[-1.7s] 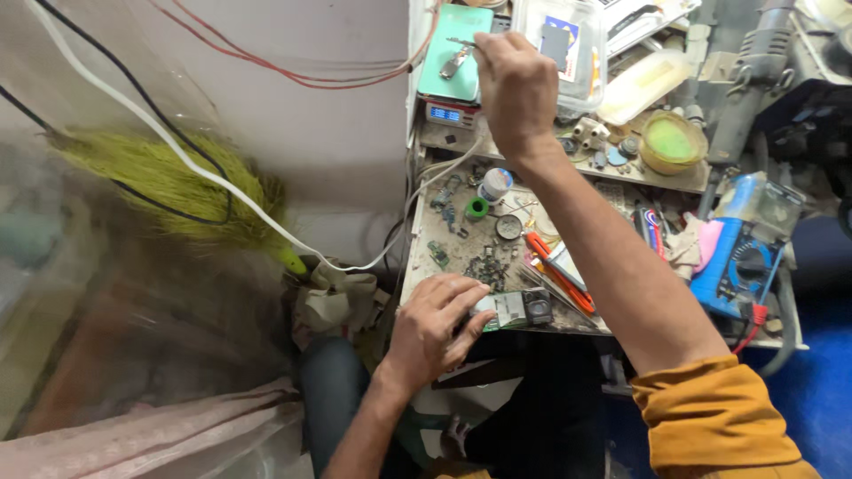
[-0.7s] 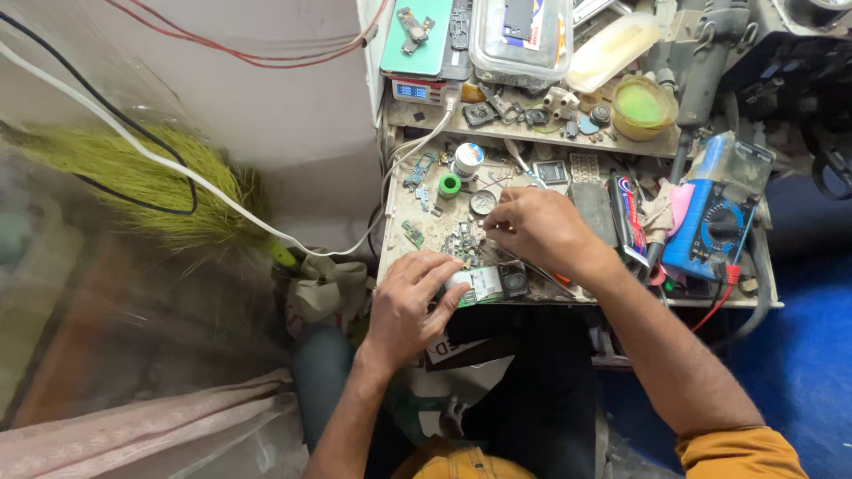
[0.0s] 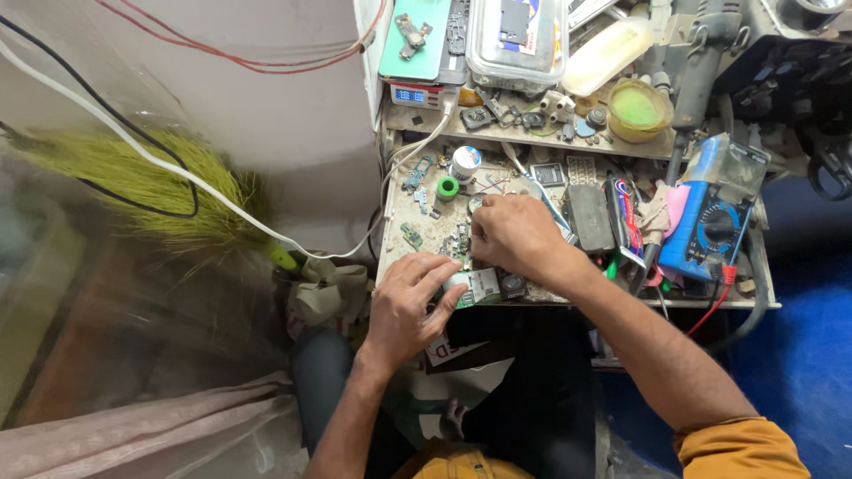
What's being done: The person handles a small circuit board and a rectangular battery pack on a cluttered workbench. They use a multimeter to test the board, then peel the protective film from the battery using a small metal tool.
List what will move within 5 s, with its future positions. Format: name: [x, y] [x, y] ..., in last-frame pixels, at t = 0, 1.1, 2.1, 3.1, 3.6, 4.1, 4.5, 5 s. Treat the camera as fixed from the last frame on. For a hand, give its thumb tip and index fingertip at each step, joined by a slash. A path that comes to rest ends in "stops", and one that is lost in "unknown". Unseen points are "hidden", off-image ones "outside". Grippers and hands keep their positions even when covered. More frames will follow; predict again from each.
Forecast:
green circuit board: [485, 286] [483, 285] [474, 291] [572, 298] [531, 276] [509, 281] [496, 291] [492, 288]
left hand: [463, 287]/[457, 264] [460, 286]/[457, 266] [454, 316]/[460, 264] [464, 269]/[457, 251] [474, 279]/[464, 253] [503, 317]/[501, 267] [486, 333]/[482, 254] [441, 294]/[432, 257]
right hand: [478, 236]/[486, 235] [495, 117]/[502, 116] [546, 303]/[547, 291] [625, 312]/[624, 290] [583, 283]/[578, 262] [558, 285]/[546, 265] [544, 296]/[536, 270] [535, 292]/[533, 265]

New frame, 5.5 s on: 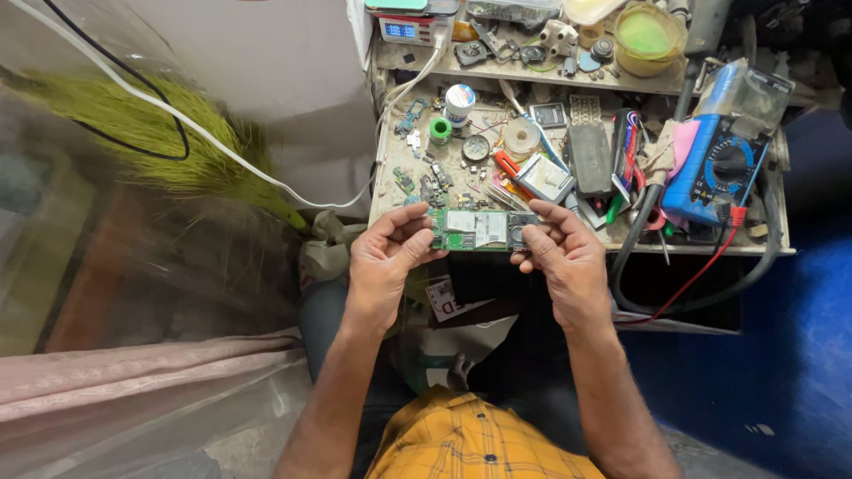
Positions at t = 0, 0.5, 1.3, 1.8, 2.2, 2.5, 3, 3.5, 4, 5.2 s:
green circuit board: [485, 232] [479, 236] [468, 257] [464, 244] [460, 229] [460, 233] [425, 226] stops
small silver phone screen: [545, 178] [545, 178] [545, 178] [545, 178] [545, 178] [540, 179] [587, 158] [559, 180] [559, 178] [552, 184]
long orange tool: [520, 181] [520, 181] [520, 181] [520, 181] [520, 181] [520, 181] [520, 181] [520, 181] [544, 182] [623, 162]
left hand: [426, 235]/[425, 209] [421, 231]/[421, 209] [422, 269]/[422, 237] [417, 244]/[416, 223] [422, 229]/[412, 215] [419, 234]/[409, 216] [432, 243]/[426, 224] [520, 211]/[510, 207] [519, 213]/[510, 196] [551, 222]/[523, 173]
right hand: [530, 230]/[531, 206] [520, 233]/[518, 215] [508, 252]/[513, 227] [488, 263]/[506, 217] [487, 244]/[509, 207] [541, 204]/[558, 171] [598, 166]/[604, 159] [575, 184]/[595, 179] [546, 223]/[561, 212] [619, 213]/[628, 204]

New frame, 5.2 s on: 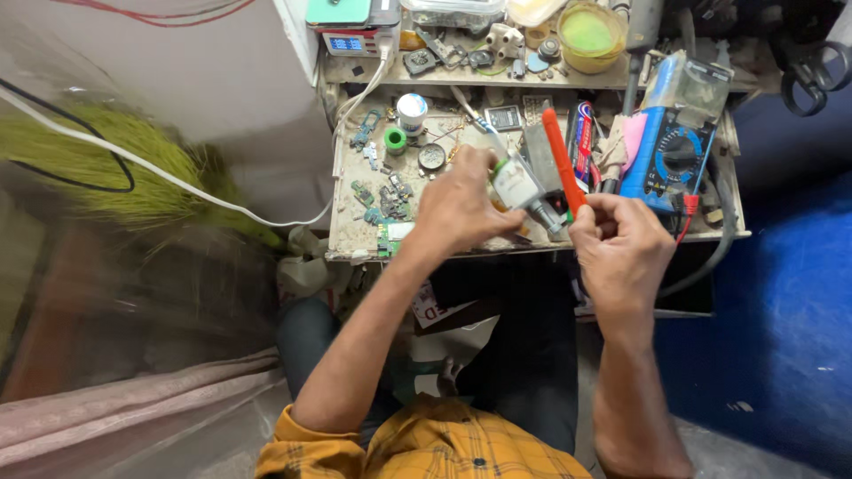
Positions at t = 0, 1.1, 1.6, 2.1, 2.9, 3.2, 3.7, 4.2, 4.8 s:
small silver phone screen: [515, 184] [465, 129] [470, 133] [527, 135] [534, 140] stops
long orange tool: [563, 162] [525, 199] [515, 198] [525, 203] stops
blue multimeter with leads: [675, 133] [675, 133] [675, 133] [675, 133] [675, 133] [683, 132] [777, 158] [515, 313] [490, 308]
left hand: [518, 221]/[487, 174] [459, 126]/[457, 148] [467, 128]/[458, 159] [523, 136]/[512, 113] [516, 182]/[508, 162] [518, 213]/[512, 193] [522, 251]/[522, 229] [478, 295]/[522, 287] [470, 298]/[489, 282]
right hand: [581, 207]/[588, 198] [552, 232]/[556, 224] [531, 224]/[543, 212] [562, 235]/[569, 232] [594, 186]/[604, 191] [638, 196]/[691, 174] [759, 242]/[783, 190] [524, 406]/[560, 338] [502, 340]/[510, 330]

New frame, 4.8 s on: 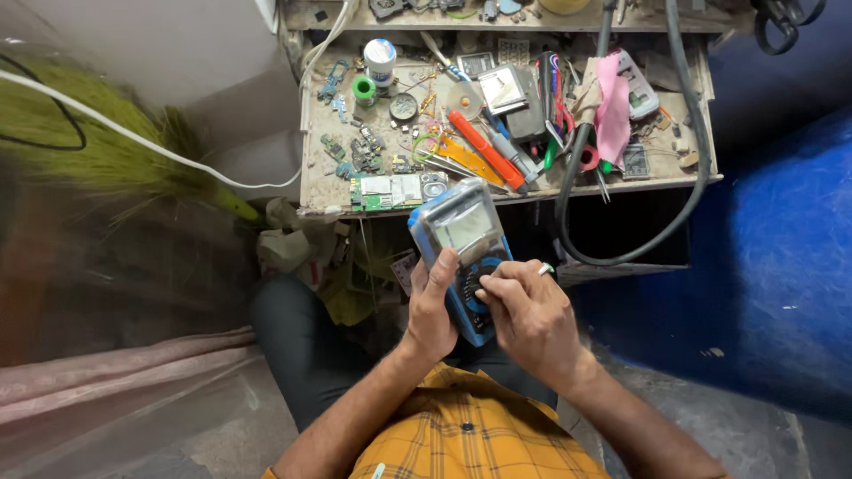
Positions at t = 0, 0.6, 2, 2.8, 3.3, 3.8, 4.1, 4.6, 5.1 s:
blue multimeter with leads: [467, 261] [452, 249] [538, 240] [588, 339] [569, 373] [546, 294] [535, 371] [513, 366] [482, 263]
left hand: [447, 252]/[466, 236] [441, 267]/[450, 246] [528, 301]/[519, 272] [505, 369]/[536, 343] [505, 382]/[528, 349] [511, 317]/[509, 283] [505, 367]/[514, 344] [482, 332]/[490, 316] [345, 335]/[348, 322]
right hand: [480, 290]/[487, 279] [479, 276]/[489, 271] [543, 314]/[538, 275] [575, 309]/[567, 302] [600, 343]/[602, 327] [563, 394]/[562, 383] [563, 367]/[563, 336] [547, 361]/[514, 347] [493, 281]/[485, 278]

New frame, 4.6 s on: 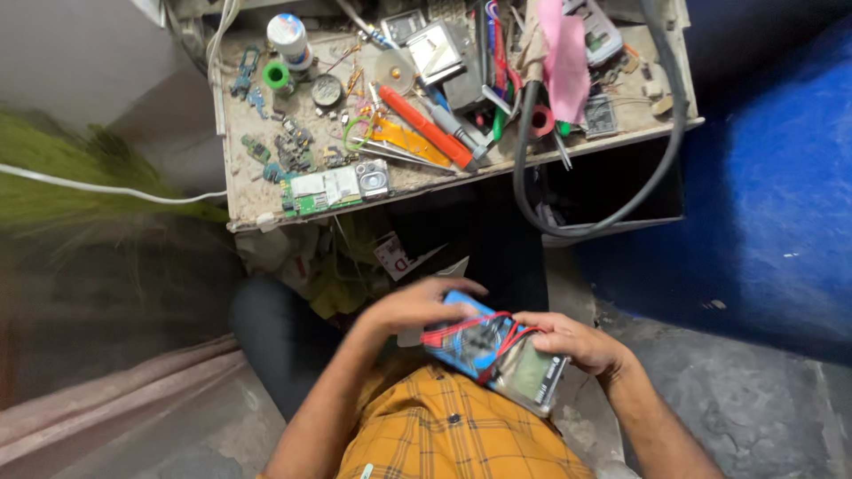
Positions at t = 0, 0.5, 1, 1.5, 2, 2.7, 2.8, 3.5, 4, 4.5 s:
blue multimeter with leads: [497, 353] [460, 244] [579, 255] [577, 196] [580, 197] [579, 204] stops
pink cloth: [564, 59] [564, 59] [564, 59] [564, 59] [564, 59] [564, 59] [564, 59] outside [559, 19] [538, 55]
left hand: [467, 316]/[477, 296] [334, 329]/[336, 314] [379, 316]/[379, 299] [376, 323]/[373, 309] [379, 319]/[377, 304] [374, 319]/[373, 297] [380, 316]/[379, 296] [392, 318]/[389, 294] [389, 319]/[385, 299] [389, 322]/[387, 301]
right hand: [536, 341]/[504, 326] [478, 258]/[470, 255] [607, 280]/[594, 263] [600, 194]/[589, 188] [598, 201]/[584, 182] [675, 220]/[686, 198] [683, 194]/[691, 167] outside [598, 53]/outside [616, 54]/[608, 31]

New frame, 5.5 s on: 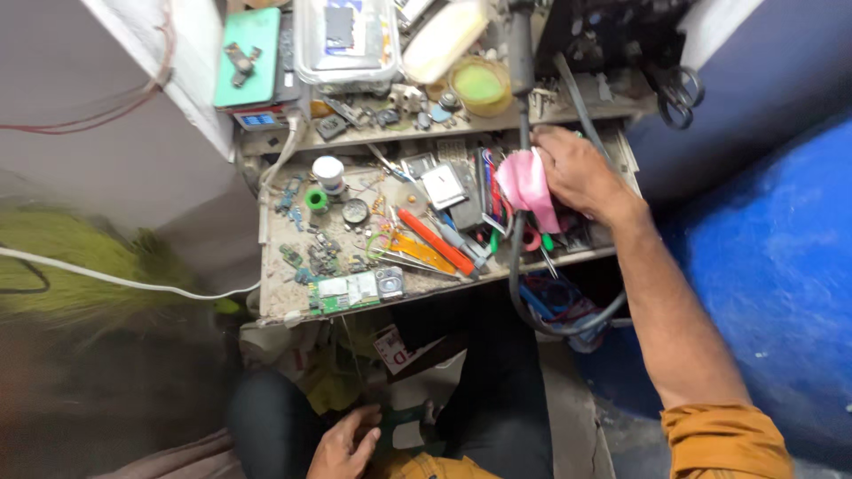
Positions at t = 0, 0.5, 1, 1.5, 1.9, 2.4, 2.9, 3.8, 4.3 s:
gray rectangular battery pack: hidden hidden hidden hidden hidden hidden hidden [562, 137] [545, 210]
left hand: [374, 428]/[371, 408] [383, 438]/[384, 423] [379, 448]/[378, 430] [379, 444]/[379, 427] [381, 448]/[384, 429] [383, 447]/[386, 427] [379, 446]/[379, 429] [375, 446]/[377, 427] [414, 402]/[419, 378]
right hand: [539, 150]/[534, 139] [508, 164]/[515, 166] [524, 183]/[526, 173] [538, 162]/[542, 149] [539, 164]/[547, 163] [523, 175]/[534, 158] [536, 170]/[539, 170] [579, 125]/[577, 101] [569, 217]/[553, 203]

